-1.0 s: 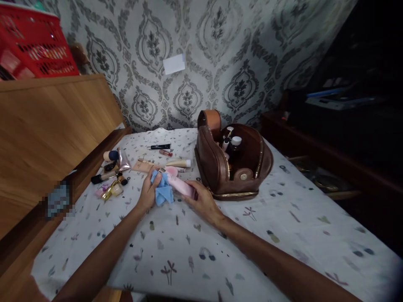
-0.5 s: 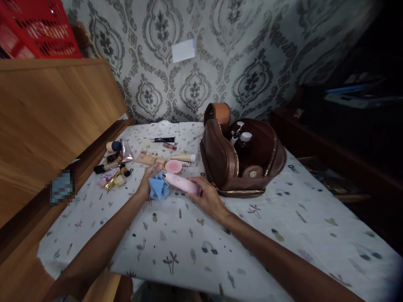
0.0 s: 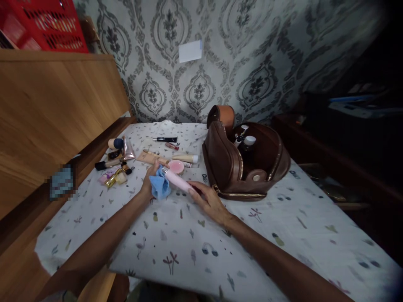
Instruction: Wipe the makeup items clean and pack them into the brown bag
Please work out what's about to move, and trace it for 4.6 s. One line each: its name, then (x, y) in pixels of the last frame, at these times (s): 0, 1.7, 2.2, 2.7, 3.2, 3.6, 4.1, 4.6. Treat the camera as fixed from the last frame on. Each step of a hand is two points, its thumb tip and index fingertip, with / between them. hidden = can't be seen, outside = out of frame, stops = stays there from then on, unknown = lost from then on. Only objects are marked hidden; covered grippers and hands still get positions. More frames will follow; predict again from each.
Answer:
blue cleaning cloth: (160, 185) (162, 188) (175, 190) (176, 187) (177, 189) (183, 196) (155, 191) (179, 204)
pink tube with silver cap: (178, 181) (178, 193) (182, 189) (184, 186) (179, 196) (182, 198) (171, 195) (170, 193)
left hand: (161, 159)/(165, 169) (162, 161)/(169, 173) (178, 174)/(184, 178) (183, 197)/(178, 192) (178, 183)/(180, 177) (186, 189)/(184, 193) (163, 176)/(159, 182) (190, 191)/(185, 194)
right hand: (189, 190)/(184, 185) (181, 202)/(179, 202) (180, 203)/(180, 203) (190, 193)/(192, 177) (186, 201)/(185, 190) (184, 202)/(189, 199) (187, 203)/(185, 193) (184, 202)/(187, 200)

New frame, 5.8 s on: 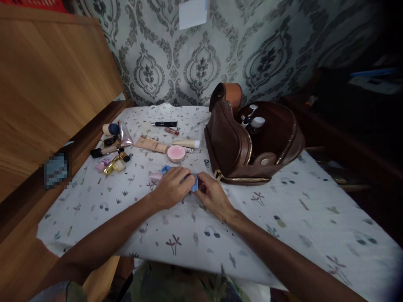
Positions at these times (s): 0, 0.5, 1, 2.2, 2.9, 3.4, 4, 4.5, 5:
blue cleaning cloth: (193, 182) (162, 176) (188, 180) (162, 176) (159, 174) (166, 168) (173, 180) (193, 198) (238, 193)
pink tube with silver cap: (162, 177) (176, 174) hidden (181, 174) (181, 173) (183, 171) (180, 159) (198, 167) (263, 185)
left hand: (192, 179)/(190, 182) (168, 158)/(166, 163) (186, 172)/(189, 171) (174, 173)/(172, 168) (173, 173)/(170, 171) (171, 168)/(169, 163) (185, 163)/(181, 158) (208, 183)/(202, 181) (250, 188)/(244, 184)
right hand: (191, 185)/(193, 187) (192, 177)/(191, 175) (191, 180)/(193, 183) (197, 172)/(196, 178) (198, 175)/(199, 176) (200, 169)/(203, 181) (204, 173)/(203, 177) (212, 179)/(214, 157) (338, 185)/(312, 181)

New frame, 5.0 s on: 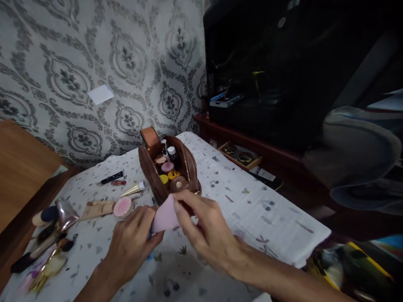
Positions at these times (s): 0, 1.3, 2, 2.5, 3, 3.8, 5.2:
blue cleaning cloth: (151, 235) hidden hidden (147, 232) (132, 237) (101, 212) hidden
pink tube with silver cap: (165, 216) (151, 154) stops
left hand: (160, 223)/(157, 220) (159, 191)/(161, 182) (160, 192)/(161, 182) (152, 204)/(155, 190) (139, 240)/(139, 225) (94, 219)/(103, 203) (96, 207)/(97, 200)
right hand: (174, 205)/(167, 207) (149, 140)/(145, 141) (147, 146)/(149, 147) (140, 180)/(147, 189) (134, 230)/(140, 241) (125, 234)/(130, 242) (123, 237)/(130, 243)

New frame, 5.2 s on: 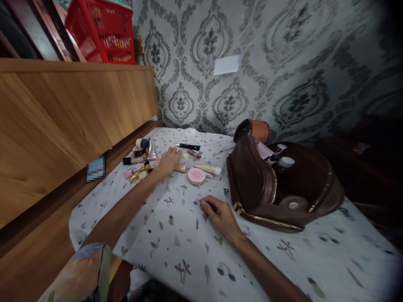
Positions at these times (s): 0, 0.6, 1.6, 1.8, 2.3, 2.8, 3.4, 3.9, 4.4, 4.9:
blue cleaning cloth: hidden (180, 185) (199, 199) (199, 200) (190, 194) (194, 195) (189, 191) (211, 195) (195, 177) (213, 193)
slim beige tube with metallic cap: (184, 156) (186, 186) (227, 202) (227, 203) (217, 195) (216, 196) (207, 187) (212, 181) (209, 190) (212, 181)
left hand: (178, 160)/(180, 155) (178, 187)/(178, 186) (213, 188)/(209, 178) (212, 186)/(205, 177) (200, 174)/(192, 180) (209, 187)/(200, 176) (194, 171)/(190, 176) (209, 195)/(214, 195) (195, 177)/(199, 173) (209, 198)/(219, 193)
right hand: (202, 201)/(201, 209) (202, 202)/(200, 208) (203, 207)/(202, 199) (203, 210)/(202, 197) (204, 210)/(201, 201) (208, 202)/(203, 208) (204, 204)/(205, 202) (207, 200)/(209, 201) (207, 201)/(206, 200) (214, 198)/(210, 194)

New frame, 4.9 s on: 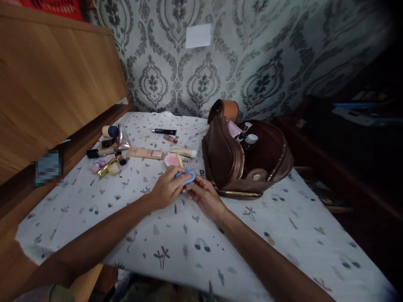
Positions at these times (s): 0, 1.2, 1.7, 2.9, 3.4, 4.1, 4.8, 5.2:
blue cleaning cloth: (187, 176) (167, 169) (166, 168) (162, 168) (162, 168) (162, 171) (183, 172) (232, 157)
slim beige tube with metallic cap: (181, 165) (179, 174) (180, 175) (180, 173) (179, 171) (180, 170) (217, 162) (315, 137)
left hand: (184, 181)/(193, 175) (170, 163)/(170, 152) (170, 162)/(169, 147) (166, 158)/(163, 151) (167, 158)/(164, 151) (169, 157)/(165, 152) (189, 157)/(183, 149) (217, 162)/(252, 160)
right hand: (187, 181)/(184, 178) (186, 187)/(182, 183) (187, 183)/(184, 169) (187, 185)/(186, 178) (189, 178)/(190, 174) (193, 175)/(194, 187) (262, 174)/(254, 166) (342, 138)/(336, 133)

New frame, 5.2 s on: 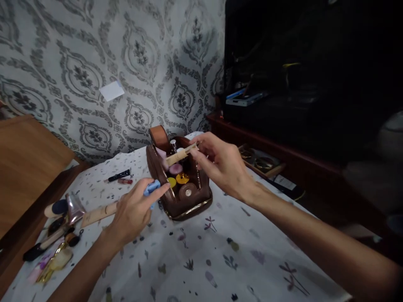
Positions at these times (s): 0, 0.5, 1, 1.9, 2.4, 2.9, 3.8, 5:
blue cleaning cloth: (152, 190) (149, 195) (149, 196) (149, 195) (149, 196) (150, 196) (135, 229) (135, 228)
slim beige tube with metallic cap: (179, 156) (167, 159) hidden hidden hidden hidden hidden hidden
left hand: (143, 201)/(168, 185) (145, 201)/(166, 185) (144, 203)/(165, 186) (144, 204)/(163, 186) (143, 205)/(164, 186) (145, 203)/(164, 186) (127, 235)/(139, 218) (128, 233)/(139, 221)
right hand: (191, 151)/(189, 147) (170, 152)/(169, 154) (159, 158)/(158, 152) (162, 161)/(155, 154) (169, 149)/(162, 146) (160, 146)/(158, 145) (134, 238)/(114, 233) (122, 197)/(136, 186)

